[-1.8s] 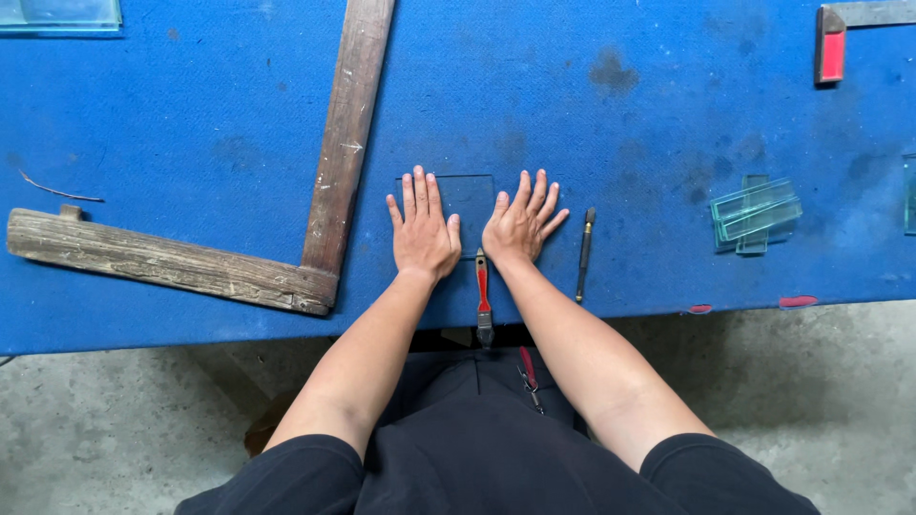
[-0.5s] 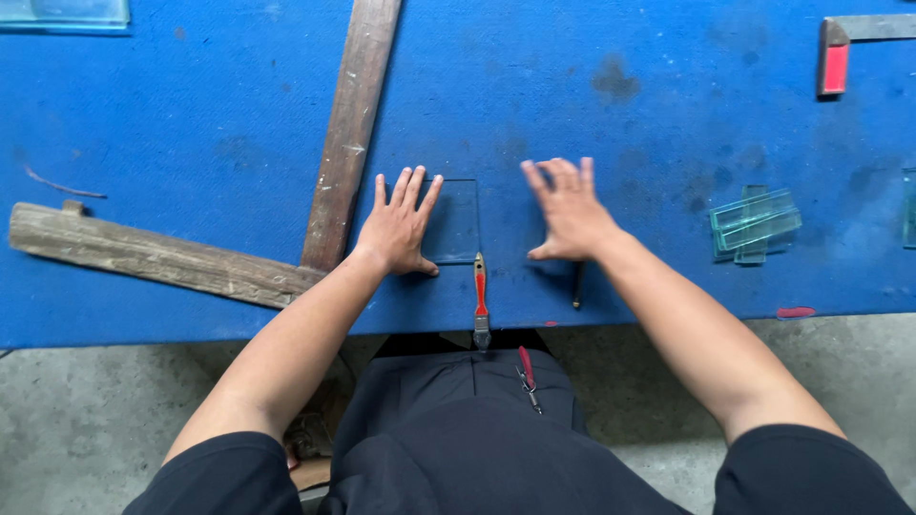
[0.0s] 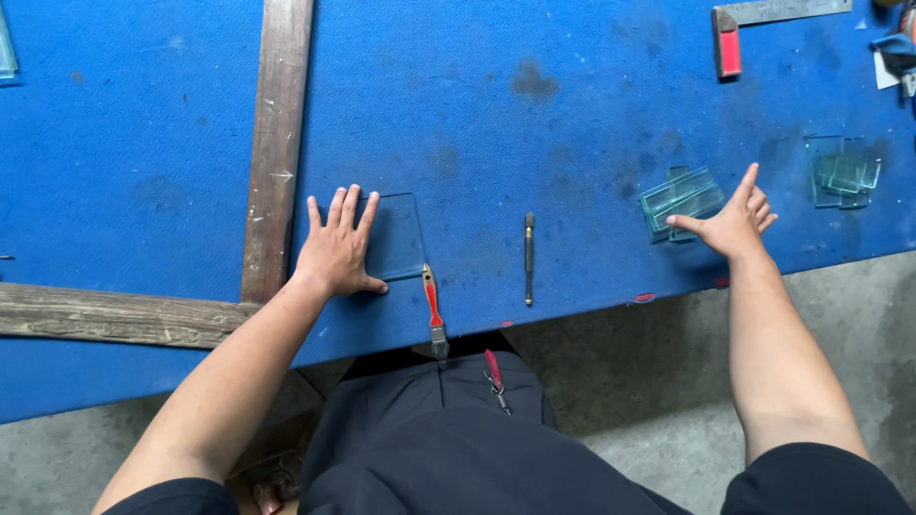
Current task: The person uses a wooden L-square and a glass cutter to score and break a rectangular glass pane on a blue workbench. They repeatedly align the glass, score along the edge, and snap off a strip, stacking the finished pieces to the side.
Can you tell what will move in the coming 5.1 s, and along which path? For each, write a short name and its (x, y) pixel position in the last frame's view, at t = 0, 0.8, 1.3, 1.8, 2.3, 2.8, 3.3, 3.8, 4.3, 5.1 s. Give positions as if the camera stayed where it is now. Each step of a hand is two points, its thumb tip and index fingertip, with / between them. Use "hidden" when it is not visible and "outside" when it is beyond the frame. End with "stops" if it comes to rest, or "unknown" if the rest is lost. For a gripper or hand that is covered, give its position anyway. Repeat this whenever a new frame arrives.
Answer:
wooden L-square: (275, 176) (275, 176) (285, 177) (358, 173) (368, 177) (369, 175) (373, 172) (368, 172) (371, 179) (374, 176)
square clear glass pane: (381, 237) (385, 239) (378, 246) (331, 261) (331, 261) (331, 261) (331, 261) (331, 261) (352, 241) (355, 255)
red-handled paintbrush: (434, 313) (434, 313) (434, 313) (434, 313) (473, 286) (487, 272) stops
left hand: (386, 294)/(375, 195) (237, 237)/(230, 275) (246, 353)/(250, 277) (337, 350)/(348, 279) (364, 352)/(362, 287) (367, 351)/(358, 298) (369, 348)/(360, 295) (368, 298)/(347, 263) (364, 198)/(344, 163) (356, 217)/(346, 183)
right hand: (666, 221)/(758, 164) (533, 255)/(534, 285) (406, 283)/(373, 200) (405, 267)/(412, 185) (473, 298)/(479, 264) (420, 279)/(424, 245) (424, 226)/(413, 171) (443, 216)/(439, 187) (395, 346)/(401, 301) (430, 299)/(439, 253)

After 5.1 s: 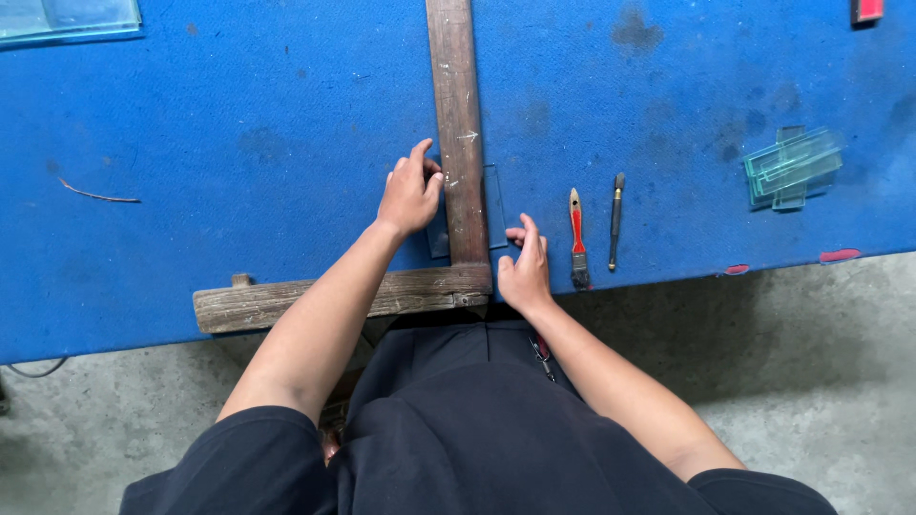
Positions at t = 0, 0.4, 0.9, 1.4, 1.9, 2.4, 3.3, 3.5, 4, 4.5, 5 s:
square clear glass pane: (465, 210) (459, 223) (461, 229) (468, 234) (459, 227) (463, 225) (465, 224) (467, 225) stops
left hand: (439, 177)/(431, 142) (438, 186)/(433, 147) (440, 205)/(433, 162) (427, 232)/(414, 227) (425, 242)/(422, 233) (429, 244)/(428, 231) (426, 227)/(428, 210) (428, 229)/(428, 208) (432, 229)/(427, 208) stops
right hand: (508, 264)/(521, 217) (508, 269)/(524, 226) (506, 270)/(511, 231) (492, 257)/(493, 233) (487, 286)/(495, 256) (486, 283)/(495, 253) (520, 244)/(506, 222) (520, 243)/(506, 223) (519, 246)/(505, 222) (520, 246)/(504, 221) (540, 231)/(527, 214)

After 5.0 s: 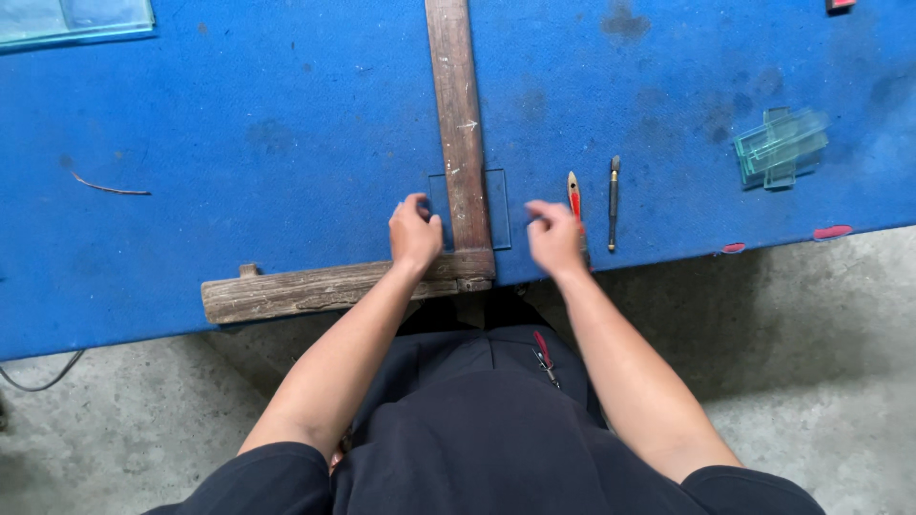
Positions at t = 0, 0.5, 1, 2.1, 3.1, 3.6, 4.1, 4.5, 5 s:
red-handled paintbrush: (577, 216) (571, 188) (528, 180) (568, 146) (554, 155) stops
pen-shaped glass cutter: (613, 203) (613, 203) (613, 203) (613, 203) (529, 212) (581, 210) (513, 201) (503, 206) (507, 206)
left hand: (434, 217)/(426, 199) (479, 239)/(469, 178) (479, 239)/(470, 178) (479, 241)/(471, 180) (482, 238)/(472, 177) (484, 237)/(474, 176) (482, 238)/(472, 177) (483, 210)/(490, 171) (476, 190)/(496, 166)
right hand: (538, 222)/(525, 206) (582, 179)/(580, 177) (526, 182)/(526, 176) (562, 148)/(566, 144) (527, 198)/(517, 191) (591, 190)/(575, 190) (501, 198)/(507, 177) (493, 198)/(496, 180) (499, 194)/(499, 179)

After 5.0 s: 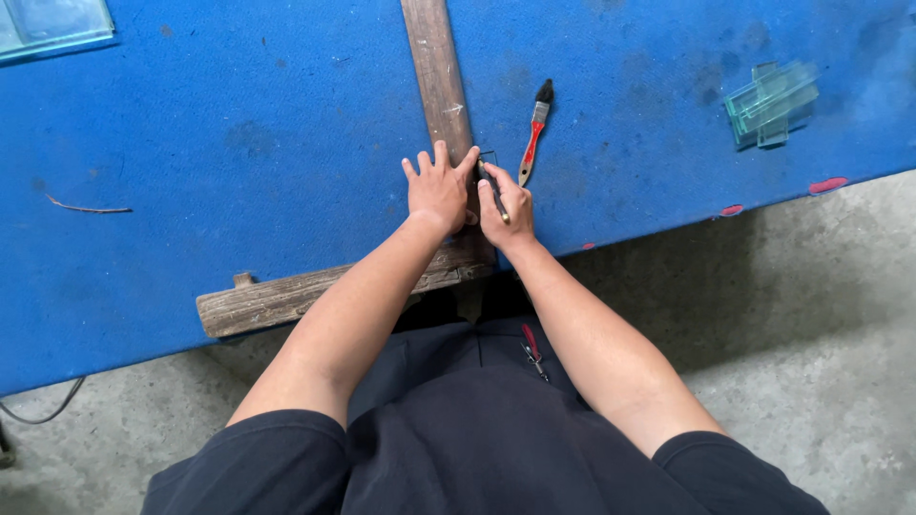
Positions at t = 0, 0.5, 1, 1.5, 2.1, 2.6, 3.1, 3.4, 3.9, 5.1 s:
wooden L-square: (447, 110) (447, 110) (447, 110) (447, 110) (447, 110) (447, 110) (447, 110) (429, 124) (352, 131) (351, 132)
red-handled paintbrush: (537, 130) (537, 130) (537, 130) (537, 130) (537, 130) (537, 130) (537, 130) (537, 130) (532, 144) (489, 274)
pen-shaped glass cutter: (494, 192) (494, 191) (495, 194) (500, 195) (510, 236) (512, 261) (590, 231) (595, 203) (590, 197) (590, 197)
left hand: (460, 178)/(479, 151) (454, 183)/(458, 145) (455, 182)/(459, 143) (458, 183)/(460, 145) (482, 223)/(459, 143) (482, 226)/(457, 146) (462, 304)/(445, 214) (401, 312)/(407, 258) (347, 289)/(338, 238) (435, 224)/(428, 123)
right hand: (485, 180)/(483, 164) (486, 178)/(482, 165) (489, 185)/(485, 170) (493, 185)/(486, 176) (503, 227)/(498, 216) (506, 253)/(502, 240) (578, 221)/(583, 210) (609, 215)/(591, 191) (507, 161)/(540, 147) (489, 253)/(506, 279)

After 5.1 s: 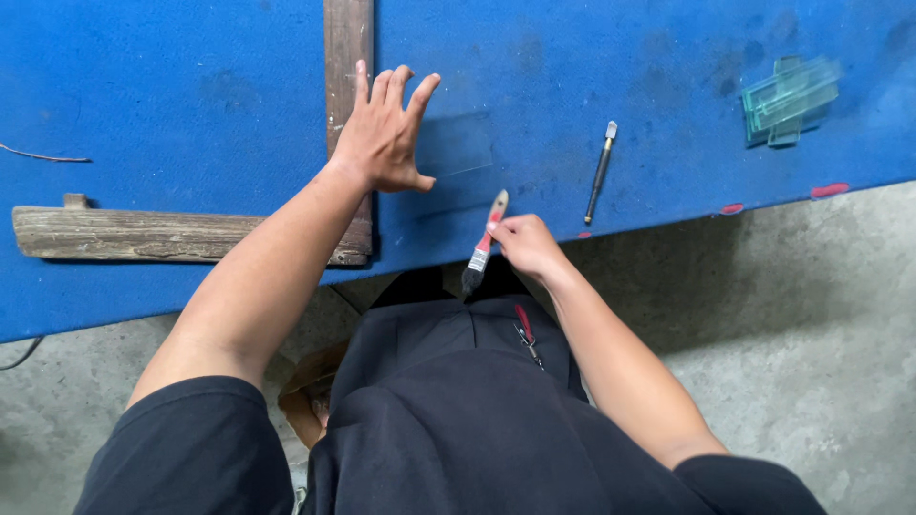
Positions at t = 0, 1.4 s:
red-handled paintbrush: (485, 245) (483, 224)
left hand: (433, 188)/(434, 75) (440, 193)/(453, 96)
right hand: (488, 223)/(503, 252) (477, 214)/(490, 218)

